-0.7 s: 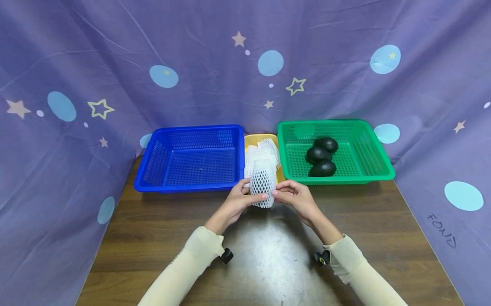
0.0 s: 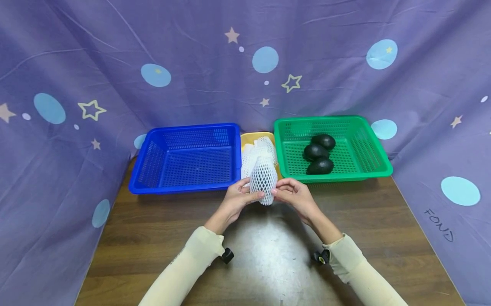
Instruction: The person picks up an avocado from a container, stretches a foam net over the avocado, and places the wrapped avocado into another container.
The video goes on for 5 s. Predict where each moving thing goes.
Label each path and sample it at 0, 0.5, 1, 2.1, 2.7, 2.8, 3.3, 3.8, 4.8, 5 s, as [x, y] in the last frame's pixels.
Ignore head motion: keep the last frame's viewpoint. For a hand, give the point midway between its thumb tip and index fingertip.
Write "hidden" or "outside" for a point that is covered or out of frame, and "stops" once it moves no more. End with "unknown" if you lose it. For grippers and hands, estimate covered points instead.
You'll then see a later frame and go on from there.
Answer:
avocado in white foam net: [263, 180] [263, 180] [263, 180] [228, 149] [201, 141] [197, 141] [180, 149] [176, 156] [175, 160] [174, 160]
left hand: [254, 186] [256, 184] [254, 180] [223, 149] [198, 143] [196, 144] [177, 152] [170, 157] stops
right hand: [268, 189] [268, 189] [267, 188] [279, 148] [294, 142] [296, 144] [304, 149] [305, 151] [301, 153] [301, 154]

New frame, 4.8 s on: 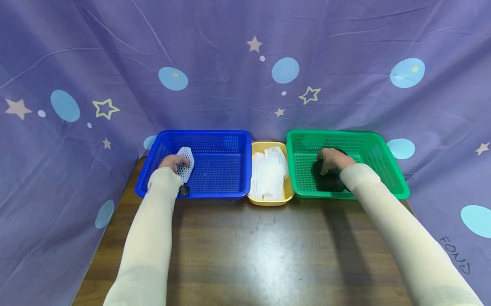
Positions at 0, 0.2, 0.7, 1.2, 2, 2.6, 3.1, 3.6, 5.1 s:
dark avocado: [324, 168] [324, 168] [325, 167] [325, 163] [322, 153] [326, 150] [316, 168] [302, 198] [285, 231]
left hand: [179, 163] [179, 163] [178, 162] [175, 161] [207, 146] [245, 150] [260, 163] [260, 167] [260, 167]
right hand: [314, 165] [313, 166] [313, 166] [314, 162] [311, 147] [317, 142] [305, 161] [289, 192] [272, 229]

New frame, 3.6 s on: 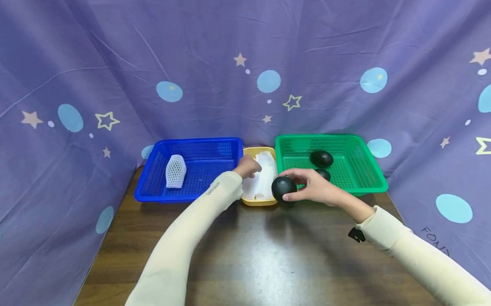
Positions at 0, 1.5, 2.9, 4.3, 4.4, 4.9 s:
dark avocado: [284, 190] [273, 224] stops
right hand: [275, 188] [263, 225] stops

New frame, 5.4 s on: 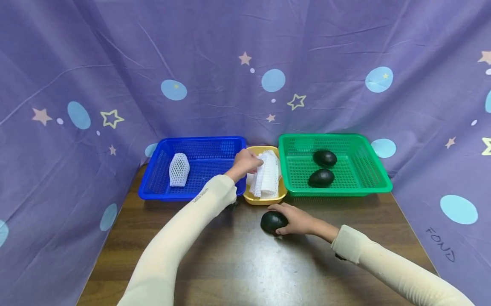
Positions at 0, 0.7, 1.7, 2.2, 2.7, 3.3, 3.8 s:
white foam net: [257, 176] [257, 173] [263, 189] [270, 206] [275, 213] stops
left hand: [254, 164] [246, 159] [250, 176] [258, 193] [266, 209] stops
right hand: [267, 220] [268, 216] [263, 202] [268, 209] [269, 207] stops

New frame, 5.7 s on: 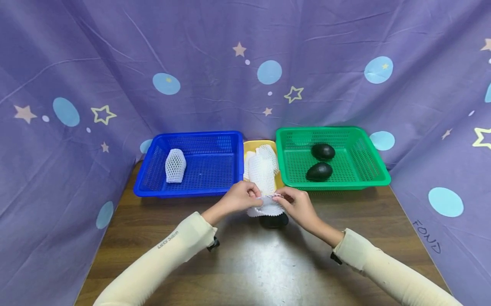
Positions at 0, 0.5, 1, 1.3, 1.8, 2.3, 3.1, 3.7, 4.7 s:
white foam net: [266, 207] [267, 209] [269, 209] [266, 204] [256, 203] [253, 215] [247, 215] stops
left hand: [255, 202] [258, 200] [258, 201] [251, 203] [241, 197] [243, 205] [233, 212] [239, 214] [241, 210]
right hand: [268, 198] [262, 205] [262, 199] [265, 195] [261, 203] [248, 209] stops

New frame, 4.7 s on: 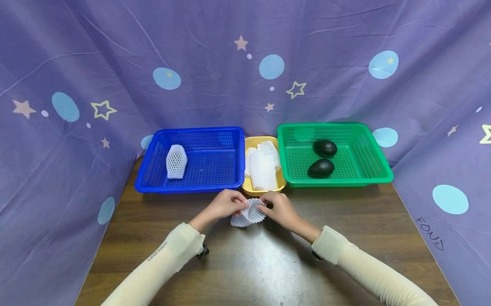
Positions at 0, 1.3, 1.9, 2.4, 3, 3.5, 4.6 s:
right hand: [253, 206] [264, 209] [265, 211] [266, 210] [264, 208] [270, 209] [262, 206]

